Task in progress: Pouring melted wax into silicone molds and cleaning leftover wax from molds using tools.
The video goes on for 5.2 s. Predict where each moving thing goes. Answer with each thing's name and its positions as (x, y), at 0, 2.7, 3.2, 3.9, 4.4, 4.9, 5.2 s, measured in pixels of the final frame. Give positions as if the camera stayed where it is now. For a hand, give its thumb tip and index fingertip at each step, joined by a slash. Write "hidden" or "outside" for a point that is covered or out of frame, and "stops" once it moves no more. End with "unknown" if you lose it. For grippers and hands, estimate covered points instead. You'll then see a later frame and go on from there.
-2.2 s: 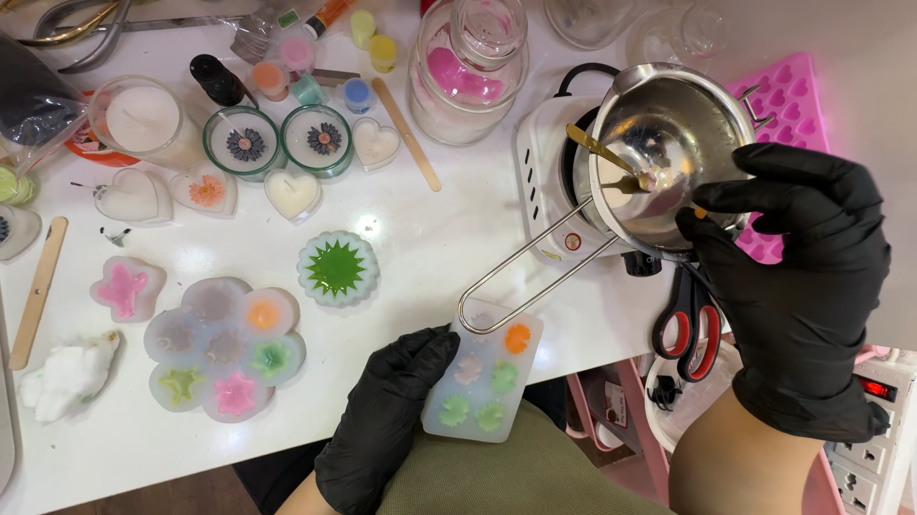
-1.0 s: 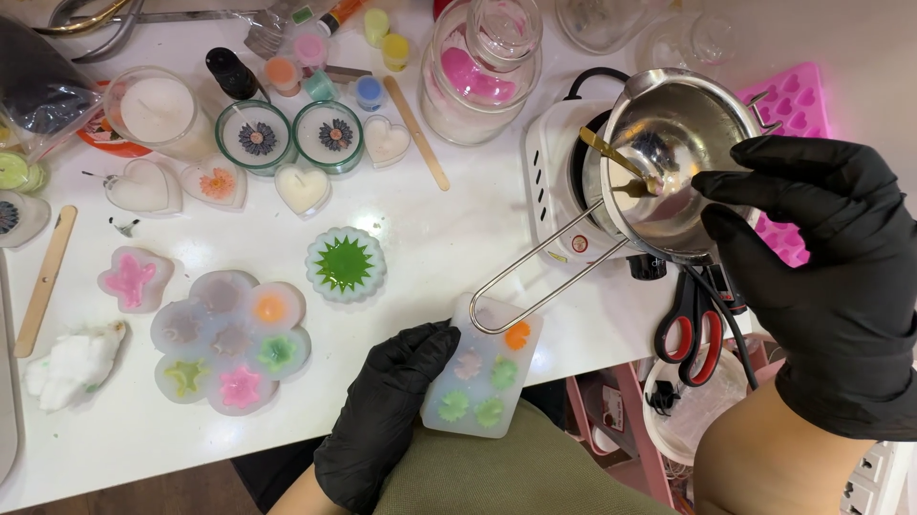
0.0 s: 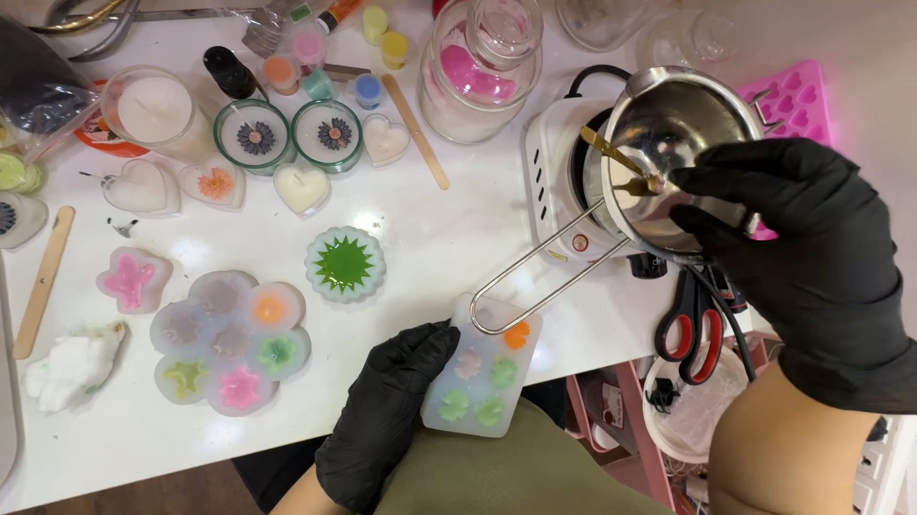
translucent rectangular six-cavity silicone mold: (483, 369) hidden hidden (474, 319) (490, 335) stops
right hand: (695, 207)/(718, 168) (764, 203)/(763, 171) (757, 206)/(774, 161) outside/(850, 121) (675, 388)/(638, 368) (530, 321)/(525, 266) (521, 327)/(517, 272)

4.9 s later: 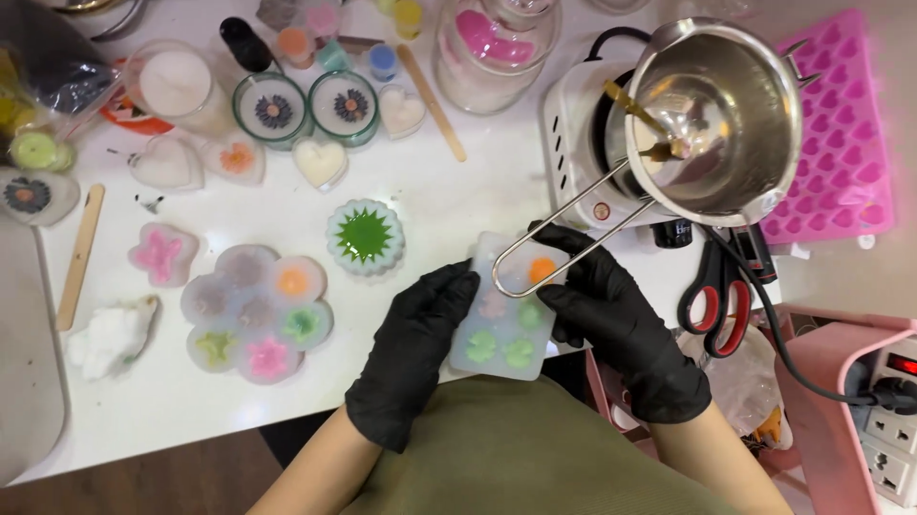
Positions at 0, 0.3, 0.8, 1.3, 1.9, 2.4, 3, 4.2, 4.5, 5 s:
translucent rectangular six-cavity silicone mold: (509, 306) (508, 311) (513, 318) (517, 317) (511, 315) (516, 321) (519, 334) (521, 340) stops
left hand: (463, 290)/(469, 269) (468, 292)/(477, 274) (474, 294)/(489, 277) (482, 289)/(499, 277) (475, 294)/(489, 276) (484, 295)/(502, 282) (490, 300)/(502, 294) (492, 307)/(503, 303) stops
right hand: (548, 292)/(543, 237) (538, 299)/(534, 244) (545, 311)/(538, 251) (540, 309)/(537, 256) (562, 304)/(568, 247) (546, 321)/(546, 298) (552, 316)/(564, 269) (578, 305)/(576, 277) (552, 331)/(556, 288) (557, 327)/(561, 300)

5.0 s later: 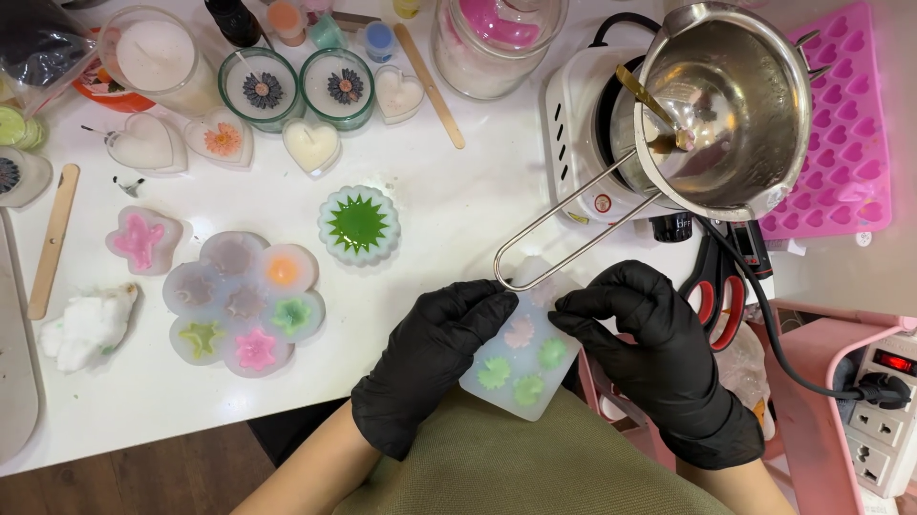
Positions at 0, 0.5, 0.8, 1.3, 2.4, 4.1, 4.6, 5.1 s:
translucent rectangular six-cavity silicone mold: (532, 340) (533, 335) (540, 343) (540, 350) (523, 342) hidden hidden (518, 317)
left hand: (504, 310)/(514, 299) (497, 302)/(510, 291) (502, 303)/(518, 295) (508, 304)/(523, 296) (481, 305)/(499, 296) unknown
right hand: (565, 328)/(571, 300) (654, 309)/(678, 290) (607, 356)/(595, 308) (590, 346)/(580, 321) (788, 139)/(808, 103) outside outside (668, 367)/(646, 350)

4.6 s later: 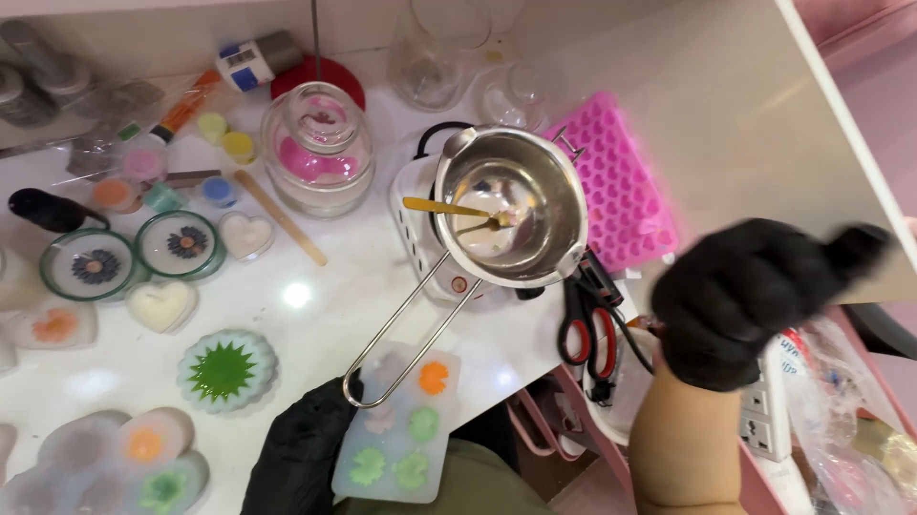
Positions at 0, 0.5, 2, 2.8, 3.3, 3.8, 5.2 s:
translucent rectangular six-cavity silicone mold: hidden (396, 401) (371, 357) (373, 356) (366, 354) (388, 364) (375, 373)
right hand: (681, 240)/(673, 315) (513, 398)/(498, 389) (410, 387)/(419, 324) (412, 383)/(419, 322) (419, 389)/(428, 319) (528, 229)/(555, 228) (528, 199)/(508, 181)

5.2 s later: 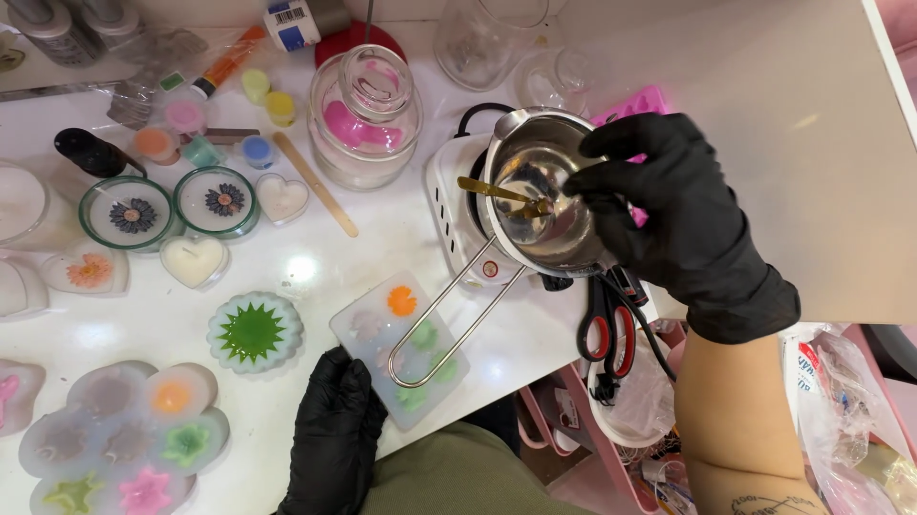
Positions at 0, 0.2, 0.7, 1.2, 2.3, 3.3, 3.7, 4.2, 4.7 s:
translucent rectangular six-cavity silicone mold: (400, 352) (400, 351) (420, 374) (433, 425) (421, 448) (418, 419) (419, 419) (387, 320) (344, 355)
left hand: (356, 379)/(356, 354) (356, 382)/(357, 353) (368, 376)/(370, 344) (411, 377)/(420, 379) (428, 385)/(422, 412) (404, 364)/(414, 361) (394, 381)/(403, 377) (328, 368)/(322, 321) (345, 414)/(285, 336)
right hand: (599, 196)/(583, 175) (579, 208)/(567, 187) (598, 353)/(575, 330) (483, 355)/(457, 333) (468, 386)/(448, 367) (459, 369)/(453, 354) (456, 374)/(446, 357) (465, 326)/(454, 303) (400, 340)/(393, 290)

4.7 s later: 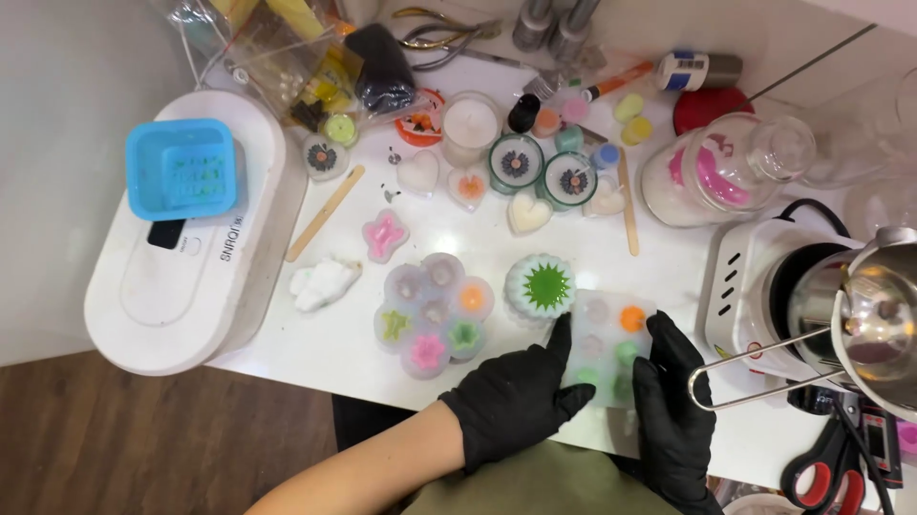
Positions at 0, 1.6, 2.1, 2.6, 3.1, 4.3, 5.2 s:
blue square silicone mold: (183, 169) (183, 169) (183, 169) (183, 169) (183, 169) (333, 227) (530, 339)
left hand: (589, 393)/(564, 304) (407, 387)/(448, 343) unknown
right hand: (643, 370)/(665, 327) (673, 280)/(665, 268) (709, 290)/(701, 293) (681, 267)/(683, 249) (679, 267)/(679, 245) (706, 267)/(693, 256) (594, 312)/(588, 290)

